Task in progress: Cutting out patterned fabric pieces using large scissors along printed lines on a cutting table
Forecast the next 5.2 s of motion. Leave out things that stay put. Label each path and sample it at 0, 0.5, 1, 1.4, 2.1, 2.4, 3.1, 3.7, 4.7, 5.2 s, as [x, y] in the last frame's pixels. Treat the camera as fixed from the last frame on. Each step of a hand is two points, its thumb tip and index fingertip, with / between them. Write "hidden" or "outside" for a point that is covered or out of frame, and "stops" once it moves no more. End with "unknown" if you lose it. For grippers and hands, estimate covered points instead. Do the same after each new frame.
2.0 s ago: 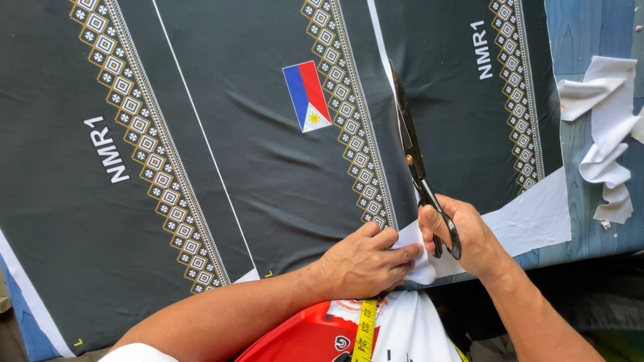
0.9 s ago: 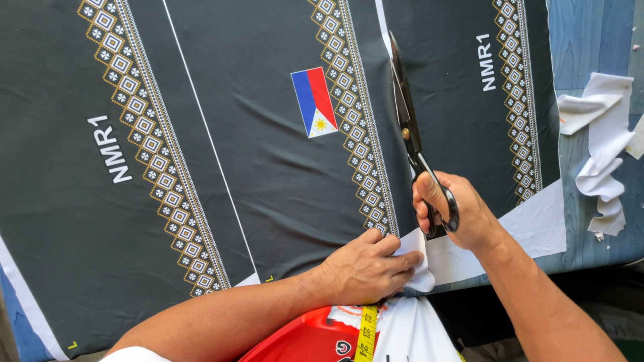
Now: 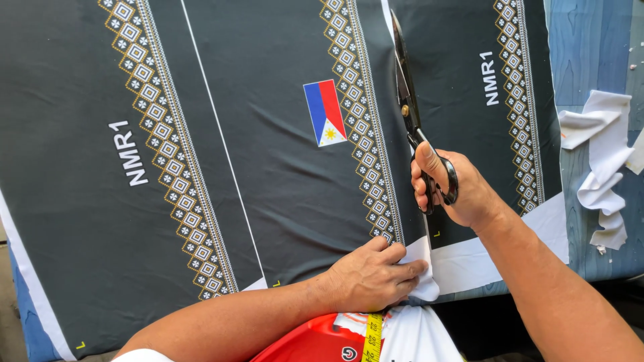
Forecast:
large black tailor scissors: [406, 112] [428, 144] [456, 225] [449, 181] [415, 120] [415, 113] [413, 112] [409, 87] [404, 66] [402, 47]
left hand: [415, 281]/[409, 279] [417, 286]/[418, 278] [393, 192]/[409, 178] [393, 120]/[389, 57] [390, 124]/[383, 59] [390, 123]/[381, 57] [390, 122]/[381, 58] [389, 122]/[381, 57] stops
right hand: [421, 144]/[416, 177] [453, 207]/[430, 203] [506, 286]/[460, 282] [480, 237]/[449, 241] [435, 171]/[416, 185] [434, 162]/[415, 176] [422, 163]/[424, 181] [423, 133]/[415, 154] [416, 109]/[411, 133] [418, 82]/[410, 113]

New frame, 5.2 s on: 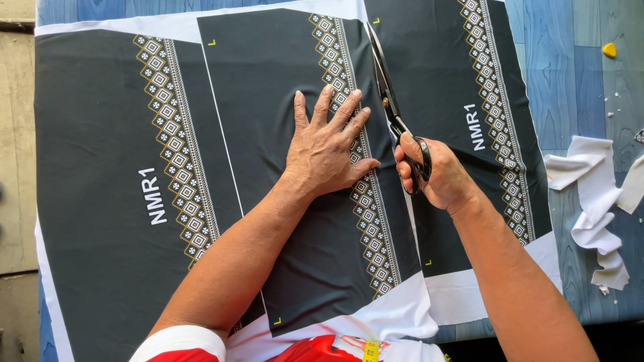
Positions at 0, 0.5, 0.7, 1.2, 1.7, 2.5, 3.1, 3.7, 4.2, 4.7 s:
large black tailor scissors: [387, 103] [385, 95] [384, 86] [382, 83] [379, 69] [412, 69] [421, 216] [458, 264] [445, 302] outside
wide black NMR1 fabric panel: [139, 199] [139, 199] [139, 199] [139, 199] [139, 199] [139, 199] [139, 199] [227, 164] [216, 192] [215, 186]
black fabric panel with Philippine flag: [309, 163] [309, 163] [309, 163] [309, 163] [309, 163] [309, 163] [309, 163] [378, 146] [379, 159] [390, 192]
narrow black NMR1 fabric panel: [472, 131] [472, 131] [472, 131] [472, 131] [472, 131] [478, 130] [513, 217] stops
left hand: [375, 167]/[367, 112] [373, 166]/[364, 112] [373, 167]/[365, 111] [372, 169]/[364, 114] [372, 169]/[364, 114] [372, 172]/[364, 117] [441, 136]/[433, 82] outside/[310, 314] outside/[326, 361] [331, 350]/[332, 343]
right hand: [403, 131]/[398, 157] [404, 121]/[396, 149] [402, 110]/[393, 139] [400, 108]/[393, 136] [397, 91]/[389, 122] [418, 94]/[413, 121] [423, 282]/[416, 277] [440, 324]/[445, 316] outside outside

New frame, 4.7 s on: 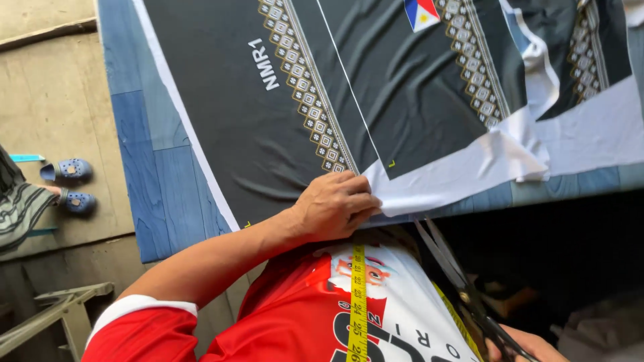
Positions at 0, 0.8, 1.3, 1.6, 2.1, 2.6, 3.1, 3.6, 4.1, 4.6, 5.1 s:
large black tailor scissors: [467, 296] [419, 273] [407, 247] [406, 248] [406, 232] [409, 234] [407, 226] [406, 223] [401, 210] [392, 193] [389, 187]
left hand: [379, 209]/[380, 206] [359, 218]/[367, 193] [355, 217]/[366, 193] [353, 216]/[363, 192] [352, 212]/[361, 190] [351, 211]/[358, 191] [353, 213]/[358, 191] [351, 213]/[354, 191] [350, 213]/[356, 193] [349, 210]/[354, 191] [346, 208]/[353, 192]
right hand: [508, 348]/[495, 358] [443, 322]/[440, 330] [427, 304]/[421, 310] [424, 301]/[425, 317] [421, 285]/[423, 297] [421, 288]/[430, 301] [419, 278]/[425, 291] [418, 275]/[424, 288] [407, 261]/[416, 275] [401, 240]/[410, 257] [399, 232]/[403, 250]

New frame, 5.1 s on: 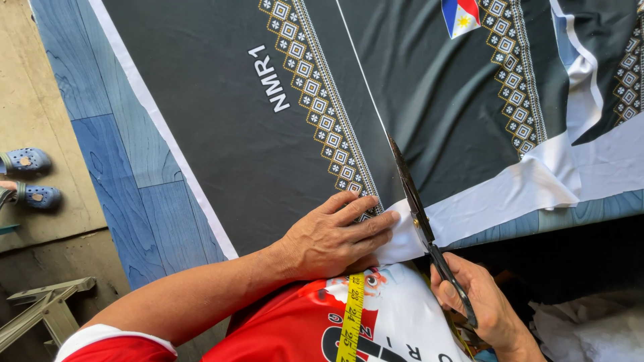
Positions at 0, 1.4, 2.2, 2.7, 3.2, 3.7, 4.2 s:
large black tailor scissors: [422, 222] [412, 203] [411, 203] [404, 182] [401, 182] [399, 173] [392, 160]
right hand: [441, 282]/[437, 290] [429, 261]/[425, 271] [428, 258]/[422, 270] [425, 243]/[419, 252] [422, 241]/[415, 252] [425, 229]/[415, 243] [411, 216]/[412, 233]

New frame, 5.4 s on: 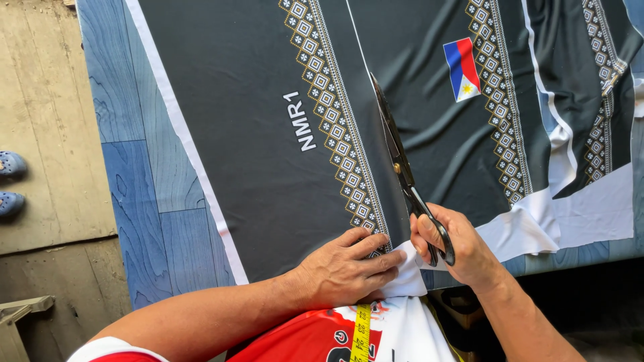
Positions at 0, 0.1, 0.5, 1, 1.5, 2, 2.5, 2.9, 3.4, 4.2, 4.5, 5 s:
large black tailor scissors: [399, 168] [399, 165] [397, 165] [398, 165] [392, 152] [391, 140] [389, 133] [390, 131] [386, 117] [381, 103] [379, 104] [375, 96]
left hand: [392, 289]/[392, 270] [390, 290]/[392, 270] [390, 292]/[391, 272] [358, 189]/[356, 136] [333, 174]/[323, 102] [332, 173]/[324, 101] [335, 171]/[326, 98] [335, 170]/[327, 96] [334, 169]/[323, 98] [333, 170]/[324, 99] stops
right hand: [419, 217]/[414, 234] [419, 214]/[412, 232] [421, 214]/[407, 228] [423, 212]/[412, 229] [416, 199]/[404, 217] [416, 184]/[404, 205] [409, 187]/[405, 200] [406, 178]/[409, 199] [405, 161]/[400, 184] [402, 147]/[394, 168] [403, 148]/[394, 170] [399, 139]/[392, 162]

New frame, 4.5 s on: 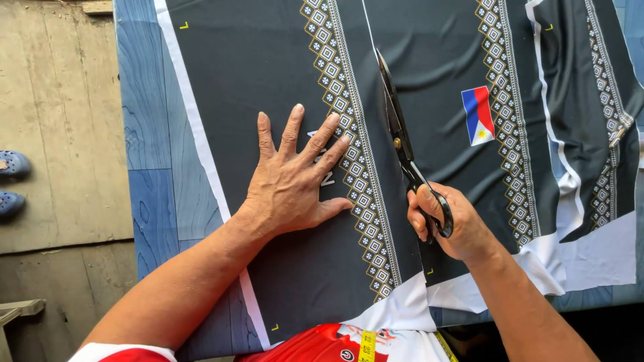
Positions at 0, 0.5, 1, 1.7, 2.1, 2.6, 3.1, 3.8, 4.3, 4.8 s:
large black tailor scissors: [399, 143] [397, 135] [391, 121] [390, 102] [390, 86] [387, 82] [387, 73] [382, 48] [378, 50] [404, 86]
wide black NMR1 fabric panel: [304, 162] [304, 162] [304, 162] [304, 162] [304, 162] [304, 162] [304, 162] [304, 162] [304, 162] [305, 202]
left hand: [352, 206]/[346, 138] [349, 207]/[346, 140] [349, 209]/[344, 140] [350, 207]/[345, 139] [349, 206]/[347, 138] [351, 206]/[346, 138] [350, 206]/[347, 139] [348, 206]/[347, 139] [345, 217]/[345, 157] [335, 233]/[332, 199]
right hand: [421, 188]/[410, 206] [418, 179]/[409, 199] [412, 162]/[403, 183] [411, 142]/[405, 165] [411, 118]/[403, 148] [406, 117]/[401, 146] [409, 102]/[402, 136] [403, 74]/[398, 109] [387, 71]/[389, 101] [409, 112]/[408, 140]

